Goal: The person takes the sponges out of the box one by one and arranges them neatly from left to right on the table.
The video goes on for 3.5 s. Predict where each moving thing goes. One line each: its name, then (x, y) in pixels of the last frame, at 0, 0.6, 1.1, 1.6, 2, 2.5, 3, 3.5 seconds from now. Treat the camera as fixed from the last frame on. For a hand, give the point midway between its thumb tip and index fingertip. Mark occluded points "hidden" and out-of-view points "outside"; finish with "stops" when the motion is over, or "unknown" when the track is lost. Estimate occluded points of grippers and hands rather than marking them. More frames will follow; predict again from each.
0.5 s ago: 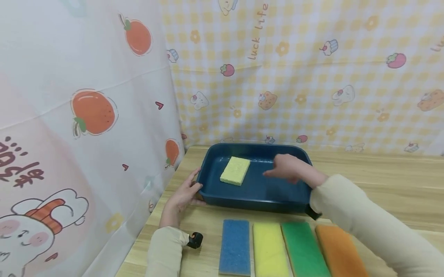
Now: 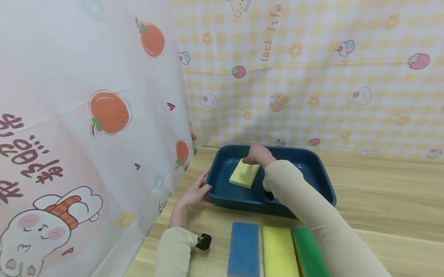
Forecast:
small pale yellow sponge: (244, 174) (241, 176) (240, 180) (243, 180) (249, 175) (261, 171) (278, 173) (309, 182)
right hand: (244, 161) (238, 166) (234, 171) (236, 170) (238, 170) (249, 165) (266, 170) (297, 178)

